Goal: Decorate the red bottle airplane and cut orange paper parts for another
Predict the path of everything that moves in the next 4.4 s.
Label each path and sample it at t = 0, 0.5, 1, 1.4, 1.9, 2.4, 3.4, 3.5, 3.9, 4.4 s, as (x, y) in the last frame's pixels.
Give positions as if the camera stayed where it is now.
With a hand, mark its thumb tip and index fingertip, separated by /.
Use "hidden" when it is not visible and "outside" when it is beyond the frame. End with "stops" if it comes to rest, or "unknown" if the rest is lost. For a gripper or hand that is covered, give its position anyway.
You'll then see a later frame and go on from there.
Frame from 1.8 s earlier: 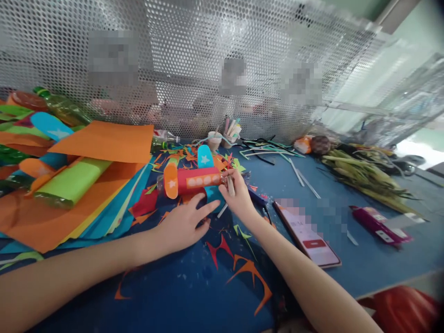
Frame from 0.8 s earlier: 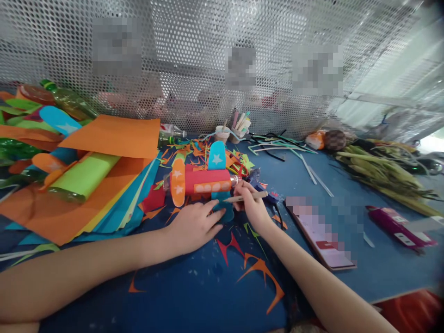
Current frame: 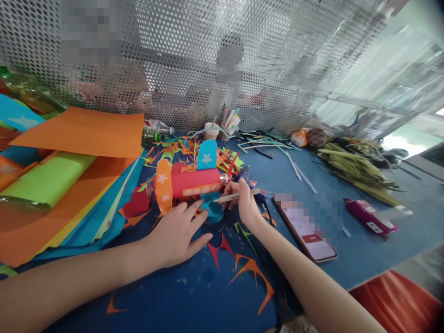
gray marker pen: (237, 195) (238, 190) (247, 191) (229, 197) (227, 198) (229, 196) (231, 196) (232, 195) (234, 195) (229, 202)
left hand: (210, 236)/(208, 212) (209, 234)/(208, 211) (210, 234)/(210, 211) (211, 236)/(213, 210) (211, 237)/(214, 213) (211, 236)/(214, 214) (210, 236)/(214, 215) (211, 236)/(214, 214) (211, 237)/(217, 216) (211, 236)/(217, 217)
right hand: (240, 177)/(228, 198) (241, 175)/(233, 194) (253, 174)/(234, 190) (221, 188)/(226, 195) (219, 189)/(226, 197) (222, 188)/(230, 196) (225, 190)/(232, 198) (227, 190)/(234, 197) (229, 189)/(236, 196) (223, 196)/(232, 203)

